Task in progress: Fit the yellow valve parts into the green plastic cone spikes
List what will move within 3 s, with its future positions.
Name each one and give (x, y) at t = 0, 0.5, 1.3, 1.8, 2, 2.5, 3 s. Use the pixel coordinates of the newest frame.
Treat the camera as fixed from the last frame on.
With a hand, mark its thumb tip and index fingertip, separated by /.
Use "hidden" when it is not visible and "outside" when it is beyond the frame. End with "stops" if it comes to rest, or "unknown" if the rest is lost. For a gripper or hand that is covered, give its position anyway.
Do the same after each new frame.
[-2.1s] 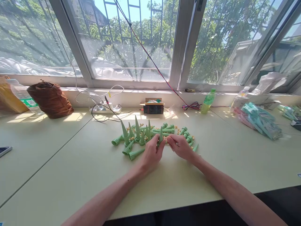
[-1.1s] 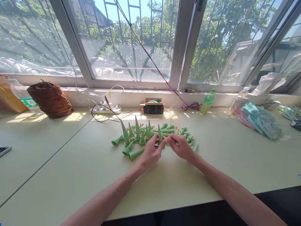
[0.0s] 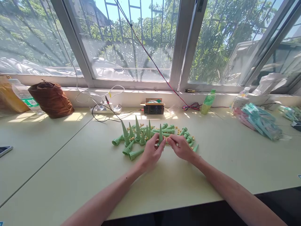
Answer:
green plastic cone spike: (161, 135) (163, 138) (162, 141) (163, 146) (157, 144) stops
left hand: (167, 140)/(164, 143) (166, 141)/(165, 142) (167, 143)/(164, 146) (167, 147)/(168, 146) (172, 159)/(175, 160) (184, 175)/(175, 181) (185, 174)/(175, 180)
right hand: (168, 138)/(173, 146) (168, 137)/(175, 145) (172, 134)/(175, 141) (167, 140)/(167, 144) (165, 141)/(166, 145) (159, 144)/(158, 144) (161, 142)/(159, 138)

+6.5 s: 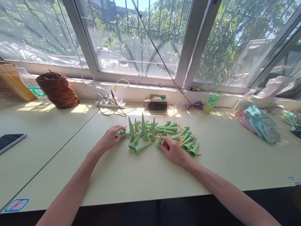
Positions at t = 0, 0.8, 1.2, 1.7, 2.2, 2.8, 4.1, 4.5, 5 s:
green plastic cone spike: (159, 143) (159, 143) (159, 143) (159, 143) (162, 142) (147, 136) (141, 138) stops
green plastic cone spike: (122, 133) (116, 145) (115, 152) (143, 142) (144, 148) (151, 163) hidden hidden (146, 158)
green plastic cone spike: (134, 143) (134, 143) (134, 143) (138, 144) (141, 146) (147, 155) hidden hidden (153, 156)
green plastic cone spike: (142, 148) (142, 148) (142, 148) (142, 148) (148, 148) (156, 165) (161, 161) stops
green cone spike with yellow valve: (153, 134) (153, 134) (153, 134) (153, 134) (153, 134) hidden (146, 131) (158, 134) (158, 135)
left hand: (126, 134)/(126, 132) (117, 146)/(111, 148) (114, 154)/(111, 155) (140, 146)/(140, 146) (143, 149)/(142, 147) (151, 165)/(149, 167) (162, 165)/(164, 155) (163, 168)/(164, 157) (129, 125)/(127, 125)
right hand: (161, 146)/(160, 142) (160, 145)/(159, 141) (160, 145)/(159, 141) (160, 144)/(159, 141) (161, 144)/(163, 147) (146, 139)/(150, 141) (143, 134)/(140, 129) (158, 146)/(155, 148) (157, 148)/(155, 151)

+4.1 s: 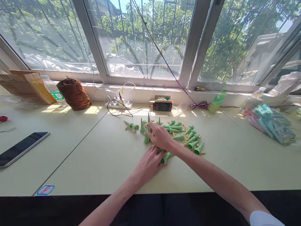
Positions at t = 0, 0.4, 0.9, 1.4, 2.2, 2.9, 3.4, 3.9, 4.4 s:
green cone spike with yellow valve: (132, 126) (132, 126) (132, 126) (135, 126) (136, 128) (134, 123) (134, 120) (134, 121) (138, 126)
green cone spike with yellow valve: (151, 130) (163, 133) stops
left hand: (167, 162)/(168, 153) (167, 165)/(168, 155) (135, 124)/(133, 125) (137, 124)/(134, 125) (141, 134)/(137, 123) (132, 127)/(131, 128) (137, 126)/(136, 126) (135, 131)/(134, 133) (138, 133)/(136, 136)
right hand: (149, 133)/(146, 128) (162, 144)/(160, 145) (162, 146)/(160, 149) stops

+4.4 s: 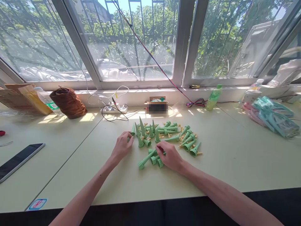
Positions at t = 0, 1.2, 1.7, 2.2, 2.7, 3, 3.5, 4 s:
green plastic cone spike: (173, 139) (173, 139) (170, 140) (168, 141) (167, 135) (171, 131) stops
left hand: (133, 137)/(132, 141) (161, 143)/(161, 145) (166, 139)/(166, 142) (177, 156)/(177, 159) (171, 146)/(175, 144) (170, 145)/(174, 143) (170, 145)/(171, 139) (171, 147)/(169, 138)
right hand: (158, 148)/(157, 152) (155, 167)/(154, 172) (169, 131)/(167, 135) (172, 140)/(172, 142) (174, 137)/(170, 140) (173, 135)/(169, 130) (173, 139)/(172, 134) (172, 138)/(173, 131)

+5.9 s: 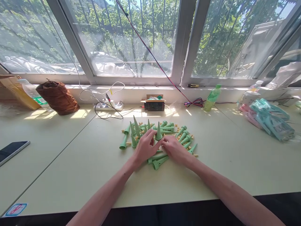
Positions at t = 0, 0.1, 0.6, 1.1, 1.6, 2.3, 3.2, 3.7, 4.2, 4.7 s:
green plastic cone spike: (159, 133) (159, 133) (168, 144) (166, 141) (164, 139) (163, 137) (159, 134) stops
left hand: (161, 140)/(158, 139) (161, 140)/(158, 138) (169, 150)/(168, 146) (167, 148)/(164, 147) (168, 148)/(163, 145) (167, 145)/(163, 143) (164, 141)/(160, 139) stops

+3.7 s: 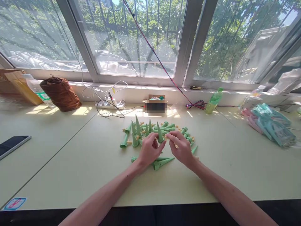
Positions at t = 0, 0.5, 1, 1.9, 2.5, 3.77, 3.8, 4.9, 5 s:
green plastic cone spike: (160, 135) (161, 136) (161, 136) (161, 137) (163, 137) (166, 139) stops
yellow valve part: (166, 138) (166, 138) (166, 138) (166, 138) (167, 140) (169, 143) stops
left hand: (165, 141)/(161, 141) (165, 142)/(161, 141) (165, 142)/(161, 142) (166, 144)/(161, 144) (166, 144)/(163, 143) (169, 146)/(169, 140) (168, 146)/(169, 140) (167, 146)/(166, 136) (167, 146)/(166, 136)
right hand: (172, 139)/(164, 136) (171, 139)/(165, 137) (171, 138)/(165, 137) (170, 138)/(165, 137) (170, 140)/(166, 137) (171, 139)/(169, 143) (171, 139)/(169, 143) (171, 140)/(171, 145) (171, 140)/(172, 145)

